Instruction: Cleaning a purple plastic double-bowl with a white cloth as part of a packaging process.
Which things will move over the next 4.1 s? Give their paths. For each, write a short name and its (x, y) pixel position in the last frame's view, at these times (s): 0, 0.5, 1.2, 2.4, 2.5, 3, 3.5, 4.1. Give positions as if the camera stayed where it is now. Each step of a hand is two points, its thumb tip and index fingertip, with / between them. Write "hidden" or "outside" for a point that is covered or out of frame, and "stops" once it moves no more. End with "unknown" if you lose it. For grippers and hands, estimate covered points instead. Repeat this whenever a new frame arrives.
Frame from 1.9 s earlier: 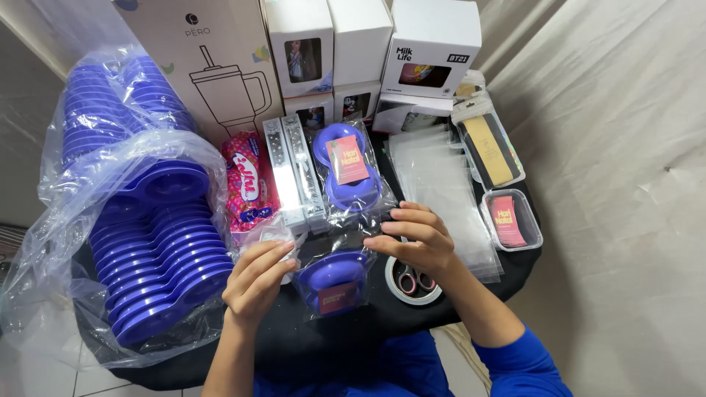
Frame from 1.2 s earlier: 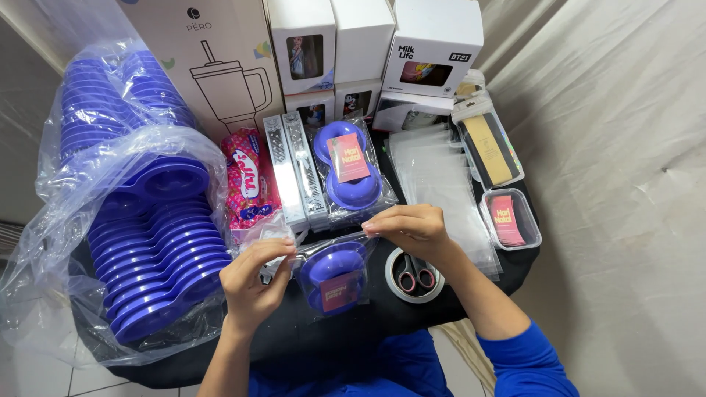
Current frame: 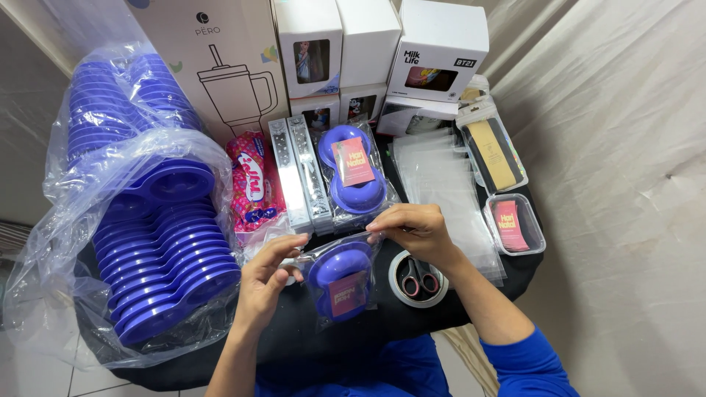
left hand: (284, 271)/(305, 242) (337, 283)/(317, 258) (350, 289)/(334, 258) (341, 282)/(334, 256) (346, 287)/(340, 257) (314, 252)/(312, 253) (349, 284)/(334, 248) (346, 259)/(337, 231)
right hand: (375, 231)/(371, 229) (376, 228)/(371, 225) (362, 264)/(354, 223) (340, 248)/(342, 247) (339, 253)/(340, 251) (340, 258)/(339, 254) (335, 255)/(333, 241) (367, 187)/(382, 200)

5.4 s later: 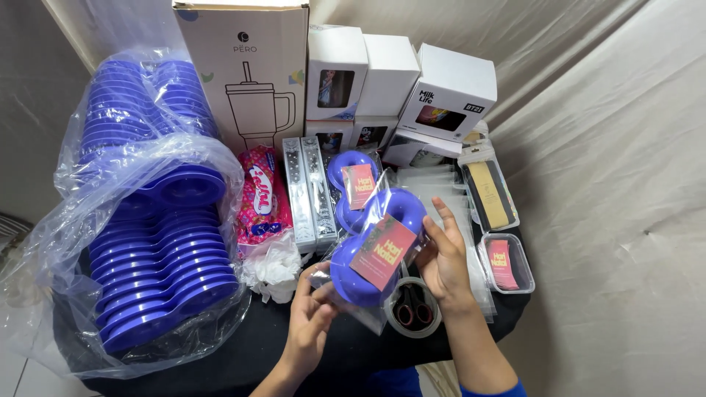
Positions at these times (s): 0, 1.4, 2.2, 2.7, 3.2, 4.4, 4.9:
bagged purple double-bowl with pink label: (378, 249) (361, 185) stops
purple plastic double-bowl: (164, 192) (164, 192) (164, 192) (158, 190) (154, 209) (310, 273) (338, 294)
crumpled white cloth: (271, 270) (271, 270) (271, 270) (271, 270) (271, 270) (333, 216) (351, 241)
left hand: (330, 305)/(330, 267) (351, 262)/(344, 235) (270, 295)/(280, 274) (136, 217)/(117, 177) (113, 244)/(124, 244) (295, 305)/(286, 253) (307, 323)/(316, 268)
right hand: (426, 219)/(434, 199) (384, 188)/(382, 176) (406, 246)/(406, 225) (331, 332)/(327, 325) (304, 306)/(290, 292) (345, 244)/(350, 243) (337, 266)/(378, 250)

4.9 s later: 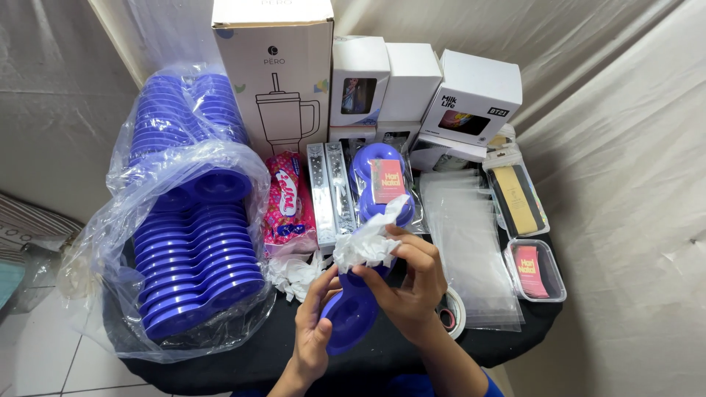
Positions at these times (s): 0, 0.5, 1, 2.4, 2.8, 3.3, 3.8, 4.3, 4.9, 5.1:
purple plastic double-bowl: (356, 296) (342, 286) (364, 297) (330, 278) (365, 294) (337, 287) (355, 293) (356, 296) (341, 293) (336, 287)
crumpled white cloth: (366, 243) (333, 304) (335, 266) (416, 248) (370, 256) (402, 239) (370, 248) (373, 229) (393, 274) (413, 249)
left hand: (326, 322)/(335, 270) (282, 318)/(322, 266) (324, 319)/(344, 278) (292, 307)/(303, 261) (328, 316)/(342, 269) (300, 315)/(312, 269) (317, 315)/(334, 268) (330, 329)/(340, 273) (307, 325)/(315, 275) (296, 319)/(312, 269)
right hand: (355, 267)/(395, 253) (342, 317)/(334, 313) (352, 300)/(335, 283) (426, 258)/(423, 248) (371, 275)/(367, 272) (417, 253)/(404, 237) (371, 270)/(369, 262) (385, 247)/(373, 247) (388, 278)/(393, 273) (411, 260)/(418, 250)

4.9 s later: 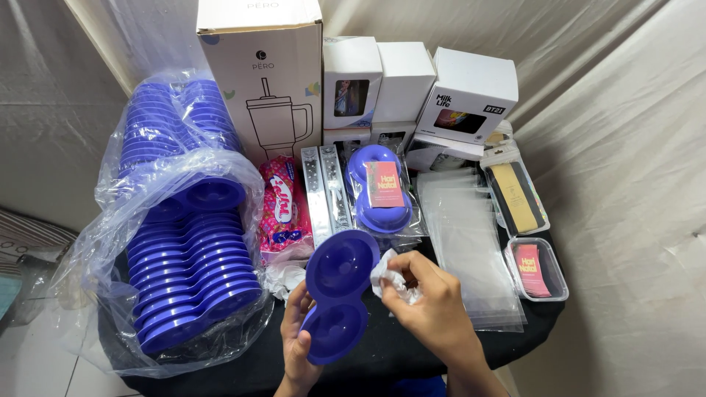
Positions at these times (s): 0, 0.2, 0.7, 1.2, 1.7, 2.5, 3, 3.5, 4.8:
purple plastic double-bowl: (339, 298) (333, 293) (346, 298) (337, 301) (321, 279) (362, 272) (364, 272) (351, 270) (337, 242)
crumpled white cloth: (390, 278) (410, 252) (368, 240) (342, 299) (363, 277) (343, 267) (366, 265) (405, 251) (360, 252)
left hand: (305, 333)/(312, 281) (293, 327)/(309, 274) (320, 337)/(324, 279) (308, 339)/(311, 286) (275, 311)/(292, 260) (329, 290)/(341, 250) (323, 286)/(344, 247) (310, 280)/(331, 246) (298, 262)/(311, 224)
right hand: (386, 282)/(391, 277) (408, 264)/(415, 253) (376, 261)/(361, 249) (349, 307)/(356, 300) (369, 288)/(362, 281) (361, 282)/(346, 278) (378, 294)/(382, 274) (406, 279)/(420, 249) (369, 257)/(367, 250)

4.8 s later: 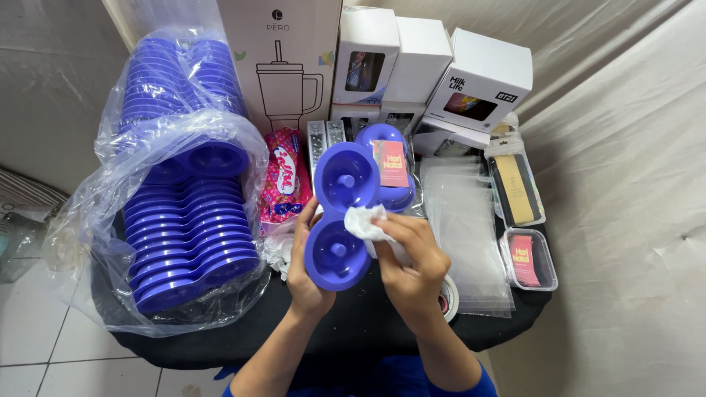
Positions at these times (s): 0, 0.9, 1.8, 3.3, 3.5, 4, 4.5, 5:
purple plastic double-bowl: (343, 216) (315, 221) (330, 233) (336, 246) (339, 248) (333, 243) (333, 241) (332, 235)
crumpled white cloth: (367, 225) (333, 242) (378, 230) (379, 177) (365, 194) (388, 237) (374, 234) (329, 249)
left hand: (304, 232)/(317, 196) (290, 257)/(283, 215) (293, 252)/(300, 215) (297, 256)/(318, 220) (306, 259)/(324, 220) (291, 255)/(314, 219) (283, 248)/(311, 216) (289, 252)/(314, 213)
right hand: (376, 231)/(375, 224) (347, 264)/(334, 249) (401, 236)/(384, 228) (403, 190)/(387, 183) (368, 211)/(356, 202) (395, 244)/(392, 240) (387, 250)/(376, 240) (341, 260)/(328, 256)

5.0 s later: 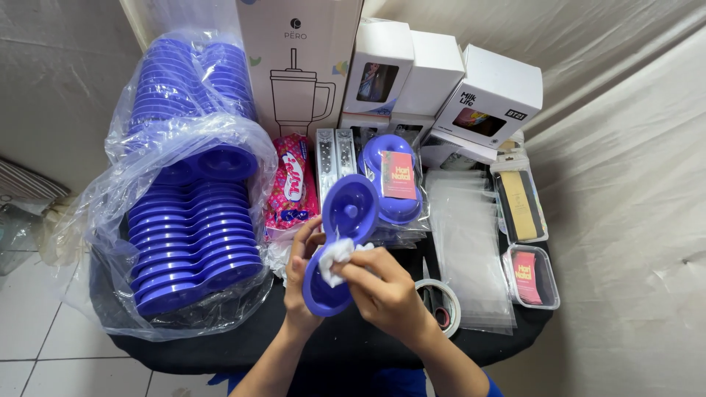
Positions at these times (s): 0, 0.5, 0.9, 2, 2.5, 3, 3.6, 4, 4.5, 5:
purple plastic double-bowl: (340, 245) (329, 237) (319, 229) (327, 236) (338, 229) (312, 244) (339, 265) (355, 280) (359, 283) (338, 271)
crumpled white cloth: (338, 259) (371, 249) (332, 294) (332, 268) (380, 270) (329, 303) (437, 237) (353, 242) (358, 256) (342, 272)
left hand: (298, 261)/(322, 221) (282, 250)/(306, 214) (278, 245)/(289, 210) (299, 266)/(300, 221) (300, 245)/(313, 218) (298, 261)/(324, 221) (313, 256)/(353, 254) (331, 269)/(372, 252) (326, 271)/(374, 259) (302, 264)/(340, 238)
right hand: (349, 270)/(337, 267) (386, 262)/(372, 255) (343, 311)/(331, 296) (323, 293)/(331, 285) (361, 278)/(375, 263) (324, 321)/(327, 308) (437, 240)/(447, 233) (359, 264)/(350, 260) (362, 277)/(356, 264) (359, 302)/(340, 283)

